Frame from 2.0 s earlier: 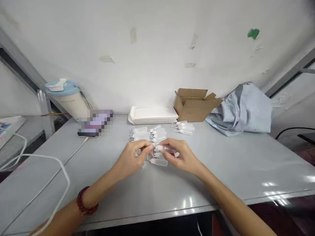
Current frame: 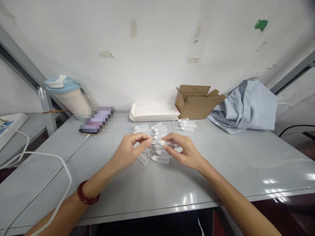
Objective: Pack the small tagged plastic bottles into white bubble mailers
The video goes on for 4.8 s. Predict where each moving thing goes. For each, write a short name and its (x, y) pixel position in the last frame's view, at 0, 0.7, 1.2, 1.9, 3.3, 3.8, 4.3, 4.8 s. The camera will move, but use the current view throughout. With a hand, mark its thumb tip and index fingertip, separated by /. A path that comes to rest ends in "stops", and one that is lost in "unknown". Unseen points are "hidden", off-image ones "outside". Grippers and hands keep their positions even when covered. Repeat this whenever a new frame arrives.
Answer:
small translucent bottle with white cap and keyring: (188, 130) (188, 130) (188, 130) (188, 129) (166, 137) (165, 139) stops
right hand: (165, 147)/(161, 142) (160, 142)/(157, 138) (163, 140)/(160, 139) (188, 131)/(184, 128) (166, 139)/(163, 136) (165, 141)/(162, 138) (165, 141)/(162, 138) (169, 143)/(160, 142)

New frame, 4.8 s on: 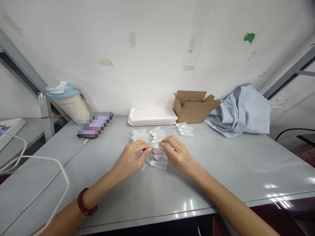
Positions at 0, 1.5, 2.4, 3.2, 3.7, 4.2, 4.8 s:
small translucent bottle with white cap and keyring: (161, 146) (162, 146) (161, 149) (160, 152) stops
left hand: (151, 148)/(153, 155) (149, 143)/(149, 152) (151, 149)/(152, 155) (145, 142)/(146, 133) stops
right hand: (166, 148)/(157, 147) (165, 147)/(158, 146) (162, 151)/(158, 149) (156, 154)/(157, 153) (156, 158)/(158, 153) (179, 132)/(177, 133) (186, 137)/(182, 134)

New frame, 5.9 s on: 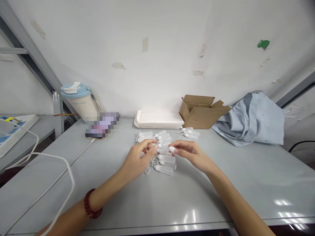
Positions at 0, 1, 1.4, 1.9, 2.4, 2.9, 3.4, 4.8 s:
small translucent bottle with white cap and keyring: (177, 151) (173, 154) (173, 156) (171, 157) (169, 154) (169, 157) (167, 148) (166, 147)
left hand: (157, 146)/(158, 143) (160, 152)/(161, 161) (158, 155)/(159, 164) (159, 157)/(159, 167) (157, 149)/(157, 158) (158, 155)/(159, 163) (156, 147)/(157, 154) (149, 144)/(150, 136)
right hand: (174, 150)/(168, 149) (171, 153)/(164, 153) (169, 154)/(162, 156) (168, 156)/(161, 156) (168, 156)/(160, 152) (168, 158)/(160, 155) (171, 151)/(165, 145) (171, 146)/(166, 146)

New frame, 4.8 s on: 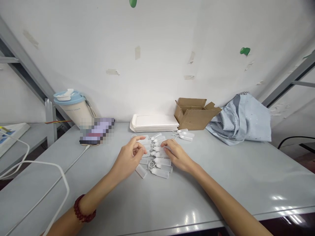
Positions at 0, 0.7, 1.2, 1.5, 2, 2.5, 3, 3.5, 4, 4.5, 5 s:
small translucent bottle with white cap and keyring: (188, 135) (188, 135) (187, 135) (187, 135) (181, 138) (165, 151) (167, 150) (166, 153) (166, 154) (164, 156) (164, 155)
left hand: (144, 148)/(146, 139) (145, 148)/(147, 140) (145, 149)/(148, 142) (146, 148)/(148, 144) (148, 151)/(152, 147) (150, 146)/(152, 148) (150, 147)/(151, 146) (153, 151)/(152, 151) (152, 151)/(151, 151) (152, 155)/(154, 157) (153, 154)/(154, 151)
right hand: (166, 148)/(161, 148) (181, 137)/(176, 136) (191, 139)/(185, 133) (190, 139)/(186, 133) (179, 140)/(176, 135) (164, 154)/(160, 150) (165, 152)/(161, 149) (163, 157)/(158, 152) (163, 157)/(158, 152) (162, 158)/(157, 156) (162, 157)/(157, 155)

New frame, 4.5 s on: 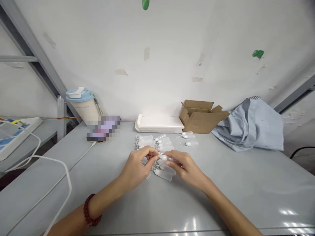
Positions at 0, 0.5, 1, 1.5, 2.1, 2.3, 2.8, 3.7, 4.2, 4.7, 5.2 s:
small translucent bottle with white cap and keyring: (169, 159) (169, 157) (170, 157) (168, 157) (170, 151) (170, 148) (166, 151) (167, 150) (167, 150) hidden hidden
small translucent bottle with white cap and keyring: (192, 144) (192, 144) (192, 144) (192, 144) (192, 144) (192, 144) (192, 144) (192, 144) (193, 144) (172, 151) (170, 154)
left hand: (156, 156)/(158, 159) (158, 155)/(158, 152) (159, 151)/(160, 159) (158, 152)/(159, 161) (156, 149)/(158, 156) (151, 144)/(150, 140) (149, 145)/(146, 138) (151, 145)/(148, 139) (153, 147)/(151, 142) (157, 150)/(158, 150) (155, 148)/(156, 153)
right hand: (167, 160)/(161, 158) (166, 158)/(161, 157) (167, 158)/(162, 155) (165, 159)/(160, 156) (170, 155)/(168, 148) (172, 150)/(171, 146) (170, 151)/(168, 149) (195, 147)/(189, 144) (192, 146)/(188, 141) (174, 155)/(169, 149) (172, 157)/(166, 152)

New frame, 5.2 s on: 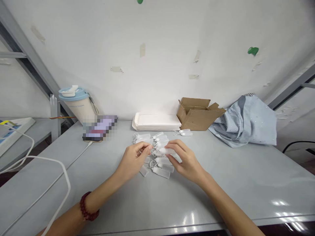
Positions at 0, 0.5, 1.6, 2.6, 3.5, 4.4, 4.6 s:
small translucent bottle with white cap and keyring: (167, 151) (167, 151) (165, 151) (169, 152) (166, 151) (167, 139) (167, 140)
left hand: (152, 146)/(153, 151) (154, 149)/(157, 153) (155, 150)/(157, 156) (155, 150)/(156, 158) (153, 149)/(150, 158) (149, 145)/(151, 142) (150, 146)/(151, 143)
right hand: (169, 154)/(164, 149) (169, 154)/(164, 149) (172, 153)/(163, 148) (168, 156)/(166, 151) (171, 153)/(170, 150) (173, 139)/(173, 137) (173, 140)/(169, 138)

